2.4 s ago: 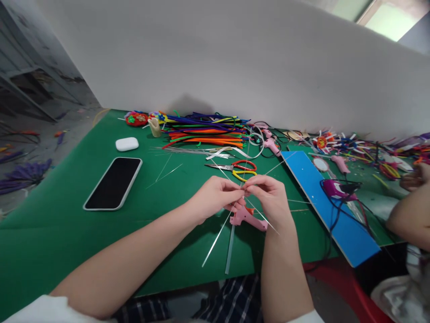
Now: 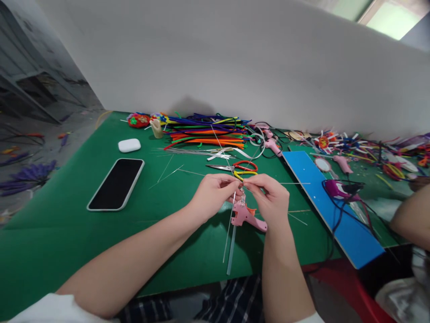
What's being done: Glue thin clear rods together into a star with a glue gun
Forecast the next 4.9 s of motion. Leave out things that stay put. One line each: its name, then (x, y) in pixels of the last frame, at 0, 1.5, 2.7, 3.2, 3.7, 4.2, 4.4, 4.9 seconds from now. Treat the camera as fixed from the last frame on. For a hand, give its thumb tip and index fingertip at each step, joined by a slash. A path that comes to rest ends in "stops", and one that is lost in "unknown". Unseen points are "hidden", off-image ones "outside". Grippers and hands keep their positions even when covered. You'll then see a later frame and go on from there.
star of thin clear rods: (241, 182) (243, 178) (231, 179) (231, 179) (231, 177) (231, 177) (228, 175) (232, 178)
left hand: (243, 183)/(246, 186) (242, 185)/(244, 178) (225, 163)/(226, 163) (228, 169)/(227, 167) (225, 169)/(227, 165) (235, 178)/(237, 180) (232, 174)/(232, 179) (234, 178)/(233, 184)
right hand: (246, 184)/(244, 182) (249, 175)/(243, 176) (233, 179)/(232, 178) (233, 179)/(232, 180) (236, 177)/(232, 175) (234, 177)/(232, 171) (231, 182)/(231, 169) (238, 179)/(237, 176)

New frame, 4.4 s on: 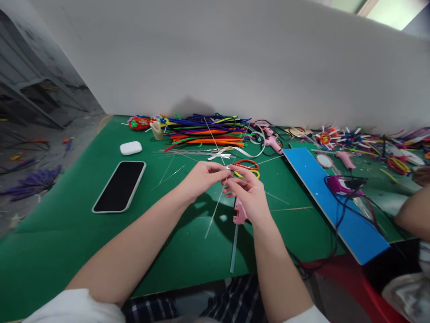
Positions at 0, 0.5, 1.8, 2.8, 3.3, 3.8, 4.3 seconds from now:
star of thin clear rods: (228, 174) (232, 177) (237, 175) (247, 183) (248, 184) (244, 184) (241, 183)
left hand: (232, 173)/(232, 178) (234, 177)/(233, 183) (237, 175)/(239, 174) (246, 192)/(250, 195) (248, 186)/(248, 191) (238, 186)/(240, 197) (234, 185)/(240, 188)
right hand: (231, 181)/(231, 168) (238, 178)/(237, 174) (242, 180)/(241, 176) (263, 179)/(262, 177) (265, 185)/(264, 183) (258, 194)/(258, 189) (255, 201)/(254, 189)

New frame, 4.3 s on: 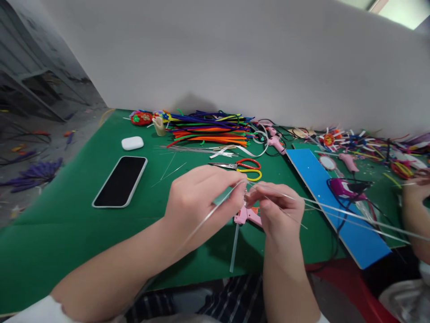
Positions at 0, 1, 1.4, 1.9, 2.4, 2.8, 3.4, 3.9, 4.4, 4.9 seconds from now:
star of thin clear rods: (247, 183) (233, 175) (206, 151) (212, 159) (218, 158) (213, 188) (207, 193) (210, 193) (212, 196) (213, 196)
pink glue gun: (246, 215) (243, 209) (251, 216) (266, 229) (298, 258) (238, 243) (221, 237) (222, 240) (224, 235) (225, 236)
left hand: (240, 185)/(246, 188) (225, 176)/(232, 184) (205, 154)/(212, 163) (208, 171)/(214, 169) (211, 172)/(219, 158) (207, 193)/(211, 187) (203, 194)/(206, 192) (206, 197)/(210, 192) (208, 199)/(211, 195) (208, 200)/(212, 196)
right hand: (262, 202)/(261, 190) (252, 223)/(251, 210) unknown

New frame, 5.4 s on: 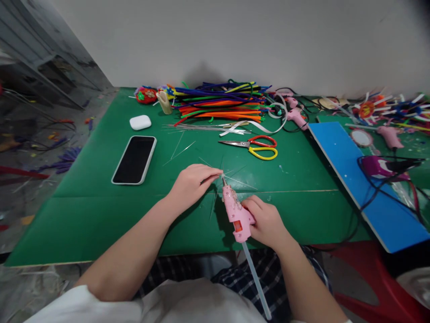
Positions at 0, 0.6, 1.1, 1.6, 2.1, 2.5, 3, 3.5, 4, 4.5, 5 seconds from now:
right hand: (244, 219)/(240, 209) (246, 218)/(241, 211) (249, 218)/(241, 209) (247, 217)/(241, 208) (248, 216)/(240, 208) (248, 216)/(240, 207) (248, 211)/(241, 205) stops

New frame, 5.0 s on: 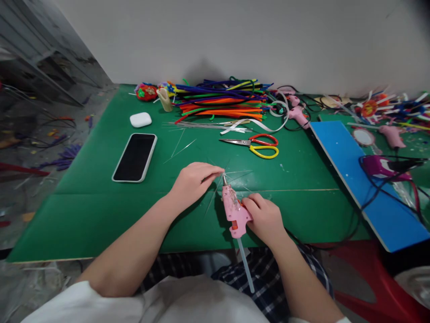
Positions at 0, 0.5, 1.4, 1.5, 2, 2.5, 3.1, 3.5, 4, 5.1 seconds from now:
pink glue gun: (235, 211) (235, 211) (237, 212) (237, 212) (250, 209) (252, 204) (251, 205) stops
right hand: (250, 209)/(242, 203) (250, 209)/(242, 203) (250, 210)/(243, 205) (250, 211)/(243, 205) (253, 215)/(248, 204) (246, 216)/(247, 213) stops

